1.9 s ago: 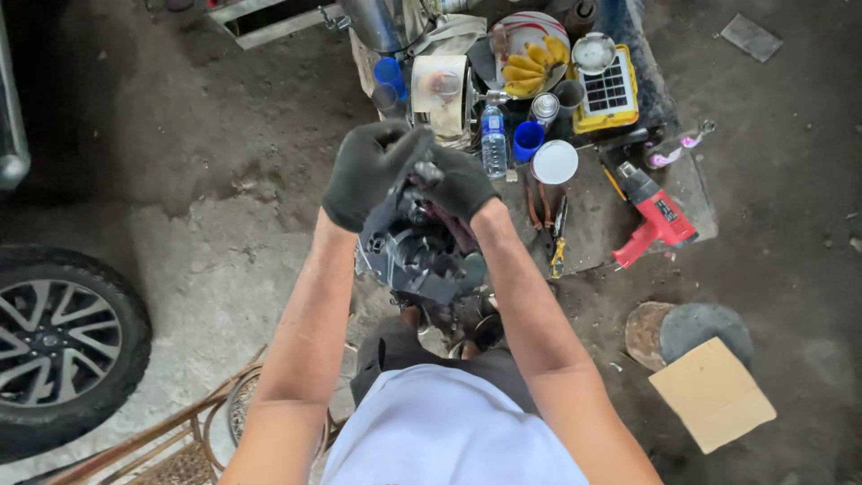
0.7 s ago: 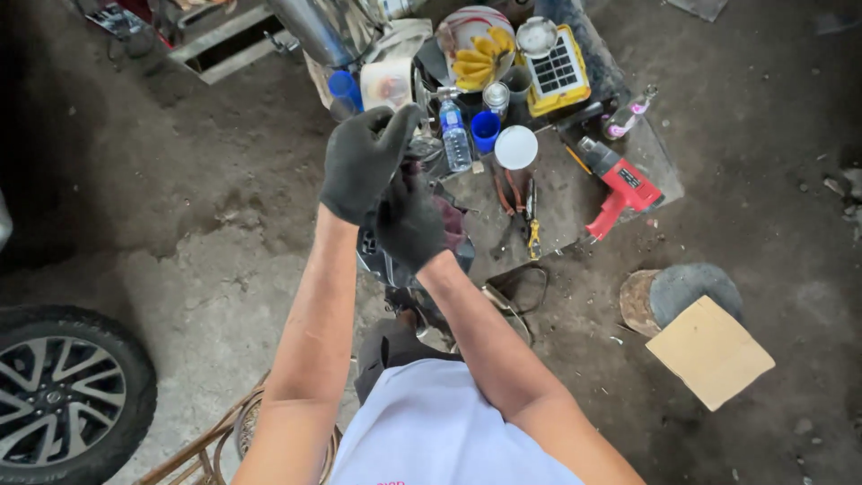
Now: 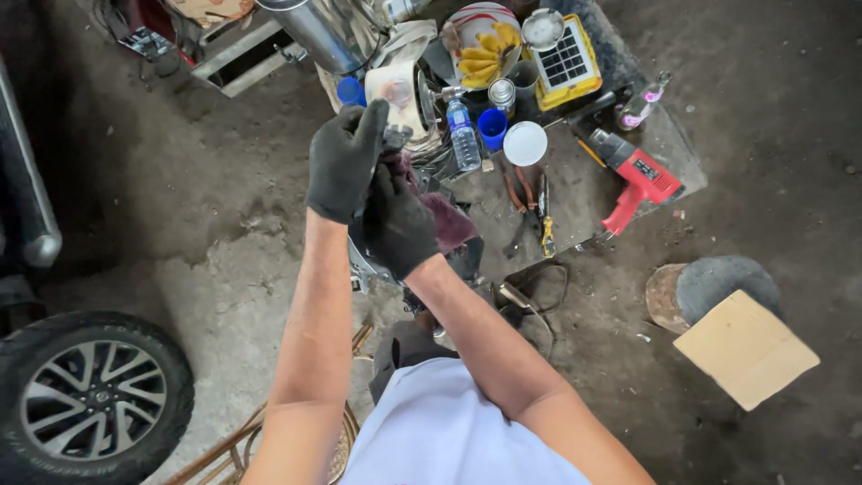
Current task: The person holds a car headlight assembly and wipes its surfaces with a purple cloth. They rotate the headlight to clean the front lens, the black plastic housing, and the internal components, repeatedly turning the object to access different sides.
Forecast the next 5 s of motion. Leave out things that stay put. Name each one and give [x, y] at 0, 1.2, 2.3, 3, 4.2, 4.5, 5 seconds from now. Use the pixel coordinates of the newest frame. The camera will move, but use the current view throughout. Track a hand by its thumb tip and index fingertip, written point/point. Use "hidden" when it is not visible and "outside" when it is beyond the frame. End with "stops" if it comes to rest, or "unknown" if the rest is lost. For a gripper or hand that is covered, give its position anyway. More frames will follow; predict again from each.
car headlight assembly: [401, 232] [410, 214] [414, 217] [412, 215] [398, 207] [413, 211] [426, 205]
dark purple cloth: [439, 216] [425, 195] [447, 191] [442, 182] [504, 160] [497, 203] [458, 191]
left hand: [381, 104]/[381, 127] [350, 98]/[368, 118] [362, 102]/[375, 127] [355, 92]/[373, 124] [326, 109]/[340, 118] [342, 156]/[358, 163] [345, 172]/[360, 173]
right hand: [365, 208]/[370, 170] [364, 213]/[367, 212] [379, 182]/[371, 172] [388, 191]/[381, 175] [548, 141]/[535, 128] [523, 176]/[511, 177] [458, 204]/[457, 200]

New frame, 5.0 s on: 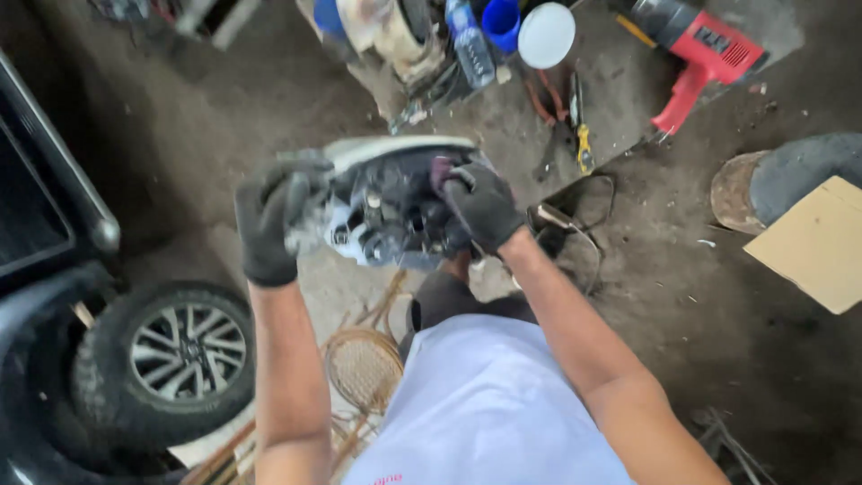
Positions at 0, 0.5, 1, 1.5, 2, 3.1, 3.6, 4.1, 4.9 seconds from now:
car headlight assembly: [393, 202] [406, 202] [416, 197] [410, 193] [411, 202] [404, 204] [394, 208] [381, 215] [386, 220]
dark purple cloth: [448, 175] [472, 228] [481, 223] [454, 212] [463, 236] [458, 220] [480, 203] [450, 209] [481, 213]
left hand: [298, 180]/[320, 177] [342, 162]/[359, 162] [343, 153]/[361, 154] [341, 143]/[363, 156] [347, 161]/[364, 160] [359, 160]/[374, 161] [318, 152]/[336, 156] [304, 164]/[320, 164] [303, 176]/[322, 180]
right hand: [450, 188]/[449, 184] [384, 264]/[398, 212] [391, 251]/[407, 223] [392, 253]/[382, 221] [456, 228]/[448, 220] [399, 244]/[396, 230] [430, 217]/[424, 199] [388, 227]/[384, 221] [434, 208]/[432, 205]

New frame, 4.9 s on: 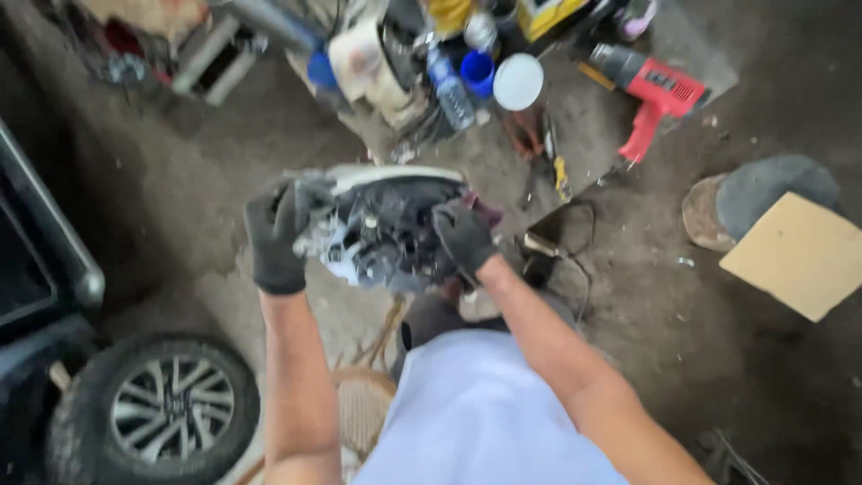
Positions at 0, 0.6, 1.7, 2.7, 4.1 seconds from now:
car headlight assembly: [380, 226] [387, 214] [372, 220] [373, 228] [339, 215]
dark purple cloth: [477, 213] [462, 219] [449, 195] [453, 207] [479, 234]
left hand: [296, 188]/[316, 192] [311, 172]/[330, 176] [308, 211]/[299, 202] [291, 243]/[273, 231] [184, 221]/[179, 218]
right hand: [430, 211]/[429, 208] [399, 250]/[399, 229] [397, 202]/[385, 183] [431, 209]/[425, 200] [479, 249]/[476, 241]

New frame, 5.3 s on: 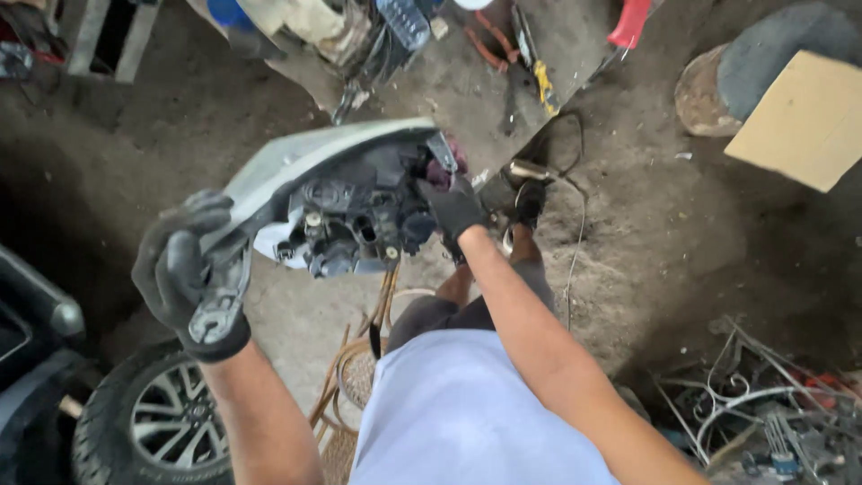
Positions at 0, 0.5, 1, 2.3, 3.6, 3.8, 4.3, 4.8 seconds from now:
car headlight assembly: [337, 202] [333, 200] [326, 181] [347, 204] [335, 202] [330, 202] [341, 204] [359, 213]
dark purple cloth: [439, 172] [439, 190] [448, 175] [460, 189] [444, 195] [453, 186] [465, 174] [427, 273]
left hand: [200, 237]/[195, 227] [209, 217]/[199, 216] [121, 166]/[192, 152] [249, 212]/[186, 206] [259, 223]/[204, 223] [258, 223]/[204, 224] [284, 235]/[230, 236] [272, 262]/[232, 270]
right hand: [418, 184]/[432, 177] [408, 218]/[429, 182] [432, 208]/[431, 183] [438, 181]/[444, 184] [427, 213]/[436, 190] [427, 211]/[435, 194] [428, 200]/[426, 179] [471, 185]/[432, 213]

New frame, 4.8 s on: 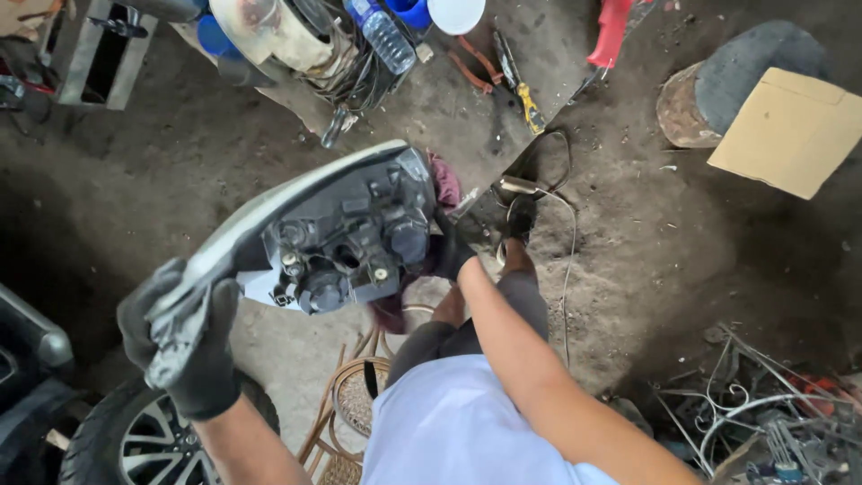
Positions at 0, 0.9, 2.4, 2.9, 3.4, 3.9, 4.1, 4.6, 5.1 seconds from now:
car headlight assembly: [326, 236] [325, 135] [253, 244] [185, 289] [217, 274] [234, 238] [221, 236] [215, 211] [262, 186]
dark purple cloth: [397, 296] [433, 168] [284, 188] [268, 273] [240, 239] [322, 253] [231, 229] [279, 153] [321, 181]
left hand: [233, 287]/[188, 296] [210, 269]/[225, 246] [79, 294]/[36, 217] [190, 289]/[146, 234] [217, 280]/[178, 227] [204, 277]/[169, 220] [213, 278]/[181, 226] [202, 173]/[191, 149] [231, 103]/[229, 95]
right hand: [439, 208]/[401, 236] [445, 121]/[433, 140] [287, 224]/[294, 222] [222, 285]/[224, 264] [211, 272]/[187, 238] [332, 227]/[332, 214] [204, 259]/[193, 217] [241, 184]/[233, 145] [244, 188]/[234, 146]

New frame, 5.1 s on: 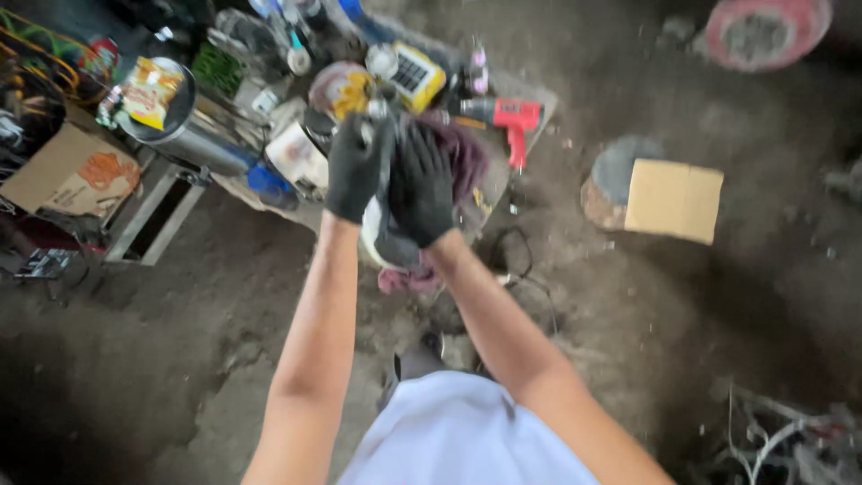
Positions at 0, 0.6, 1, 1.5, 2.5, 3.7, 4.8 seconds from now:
car headlight assembly: [391, 195] [399, 183] [414, 183] [454, 176] [465, 156] [404, 148] [439, 163]
dark purple cloth: [455, 159] [456, 167] [451, 220] [469, 229] [455, 240] [483, 179] [458, 253]
left hand: [384, 126]/[373, 130] [360, 115]/[366, 116] [369, 102]/[370, 108] [416, 101]/[423, 89] [464, 101]/[438, 72] [500, 88]/[451, 38] [425, 51]/[414, 55]
right hand: [387, 188]/[397, 143] [411, 188]/[425, 156] [459, 189]/[460, 190] [431, 219]/[444, 214] [486, 191]/[491, 180] [454, 205]/[466, 195] [503, 233]/[500, 224]

